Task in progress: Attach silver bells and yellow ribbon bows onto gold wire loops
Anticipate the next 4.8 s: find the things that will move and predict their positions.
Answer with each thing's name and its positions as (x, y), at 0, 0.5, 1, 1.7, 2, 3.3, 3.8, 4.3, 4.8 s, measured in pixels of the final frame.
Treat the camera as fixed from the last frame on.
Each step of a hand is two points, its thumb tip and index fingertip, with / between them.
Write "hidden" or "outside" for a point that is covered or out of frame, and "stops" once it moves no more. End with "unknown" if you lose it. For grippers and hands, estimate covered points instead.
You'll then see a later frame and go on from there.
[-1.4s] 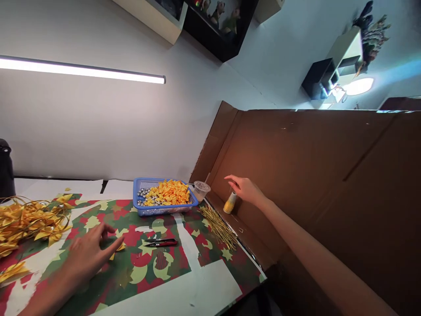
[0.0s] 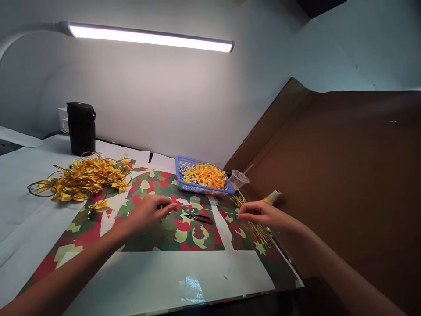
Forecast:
needle with yellow thread: (209, 209) (211, 225) (208, 220) hidden hidden (217, 226) (214, 226) stops
left hand: (179, 205)/(173, 216) (180, 214)/(171, 224) (175, 200)/(169, 208) (177, 203)/(174, 209) (174, 199)/(171, 206) (165, 217)/(163, 220) (166, 214)/(169, 218) (166, 217)/(168, 220) (166, 218)/(167, 219)
right hand: (237, 217)/(242, 223) (244, 236)/(249, 245) (245, 234)/(250, 242) (184, 210)/(181, 208) (176, 204)/(174, 209) (180, 211)/(177, 219) (178, 217)/(178, 226) (179, 220)/(178, 230) (178, 221)/(177, 230)

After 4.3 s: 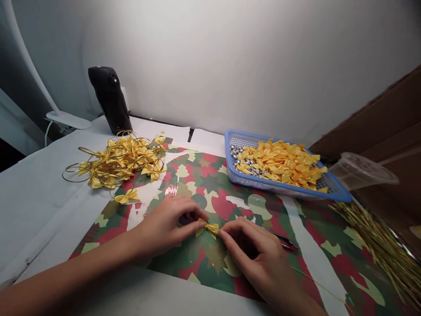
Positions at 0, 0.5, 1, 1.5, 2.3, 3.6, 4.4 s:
left hand: (205, 221)/(208, 224) (204, 222)/(206, 222) (204, 221)/(206, 222) (205, 223)/(206, 224) (205, 221)/(206, 224) (201, 225)/(207, 229) (199, 225)/(196, 239)

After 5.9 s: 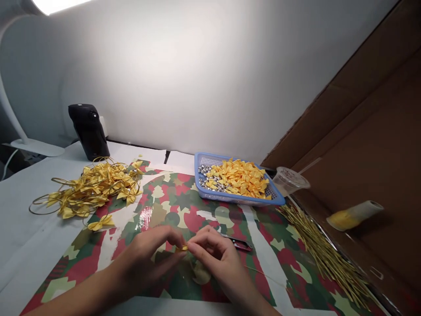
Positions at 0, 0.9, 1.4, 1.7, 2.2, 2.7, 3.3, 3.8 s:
yellow ribbon bow: (183, 249) (197, 285) (200, 297) (190, 297) stops
needle with yellow thread: hidden (221, 240) (236, 244) (209, 263) (172, 226) (184, 255) (182, 255) (179, 254)
left hand: (177, 245)/(179, 250) (182, 271)/(180, 303) (185, 292)/outside (182, 269)/(187, 268) (172, 227)/(170, 236) (172, 226)/(168, 237) (175, 227)/(171, 239) (177, 232)/(173, 241)
right hand: (188, 243)/(186, 252) (237, 203)/(236, 210) (274, 187)/(273, 192) (209, 224)/(210, 233) (169, 203)/(173, 210) (192, 178)/(192, 177) (194, 177)/(197, 178) (179, 209)/(187, 211)

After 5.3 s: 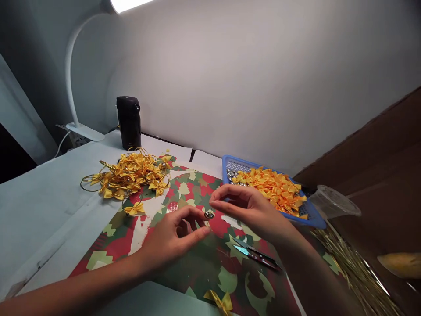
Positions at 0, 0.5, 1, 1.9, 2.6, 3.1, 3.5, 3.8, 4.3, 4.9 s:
yellow ribbon bow: (219, 302) (232, 290) (233, 294) (233, 296) (236, 296) (237, 297) (236, 301) (237, 301) (235, 308) (236, 309)
small silver bell: (209, 214) (242, 251) (238, 249) (235, 250) (243, 249) hidden hidden hidden hidden hidden
needle with yellow thread: (210, 223) (240, 231) (242, 234) (221, 241) (296, 254) (234, 285) (233, 288) (233, 288) (233, 295) (234, 294)
left hand: (212, 231)/(207, 231) (220, 312)/(224, 297) (225, 279)/(224, 289) (230, 293)/(227, 296) (232, 289)/(228, 301) (235, 294)/(229, 306) (230, 292)/(227, 310) (236, 292)/(227, 308) (230, 291)/(226, 307) (229, 291)/(223, 306)
right hand: (211, 203)/(214, 209) (243, 181)/(245, 188) (238, 184)/(243, 188) (240, 293)/(235, 304) (366, 242)/(372, 262) (245, 292)/(242, 304) (246, 291)/(242, 309) (246, 290)/(243, 310) (241, 295)/(241, 309) (241, 296)/(242, 309)

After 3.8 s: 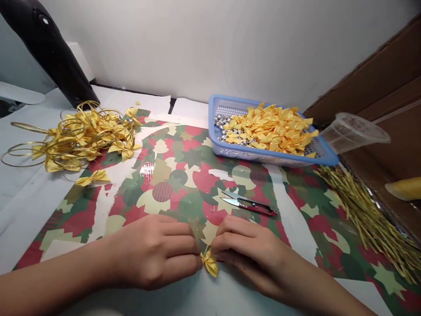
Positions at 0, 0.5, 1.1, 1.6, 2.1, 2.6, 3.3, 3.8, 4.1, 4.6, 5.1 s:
yellow ribbon bow: (209, 262) (208, 266) (209, 266) (209, 267) (208, 269) stops
left hand: (200, 263)/(201, 266) (199, 256)/(199, 265) (199, 255)/(197, 264) (199, 254)/(199, 265) (198, 255)/(195, 264) (200, 254)/(198, 262) (200, 255)/(197, 265) (202, 254)/(196, 264) (201, 255)/(195, 264) (201, 257)/(196, 265) (203, 259)/(196, 267)
right hand: (220, 248)/(216, 267) (216, 252)/(215, 266) (216, 253)/(216, 266) (216, 252)/(213, 267) (217, 252)/(211, 269) (218, 253)/(212, 265) (223, 250)/(216, 265) (222, 258)/(217, 272) (222, 260)/(216, 272) (223, 247)/(225, 274) (226, 267)/(221, 283)

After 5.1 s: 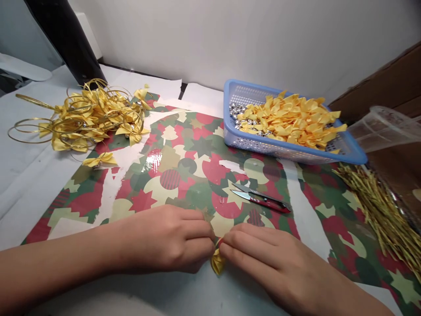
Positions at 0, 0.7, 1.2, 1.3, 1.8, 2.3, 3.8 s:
yellow ribbon bow: (217, 261) (221, 260) (224, 259) (227, 256) (221, 243) (219, 239) (215, 249)
needle with yellow thread: (218, 241) (218, 240) hidden hidden hidden hidden (191, 222)
left hand: (211, 247)/(201, 254) (211, 247)/(203, 253) (212, 250)/(215, 255) (215, 247)/(216, 251) (217, 244)/(211, 222) (219, 240)/(197, 216) (204, 246)/(193, 232)
right hand: (237, 258)/(227, 273) (233, 261)/(220, 272) (241, 246)/(228, 263) (238, 244)/(227, 260) (230, 239)/(226, 250) (228, 238)/(221, 249) (242, 234)/(234, 243)

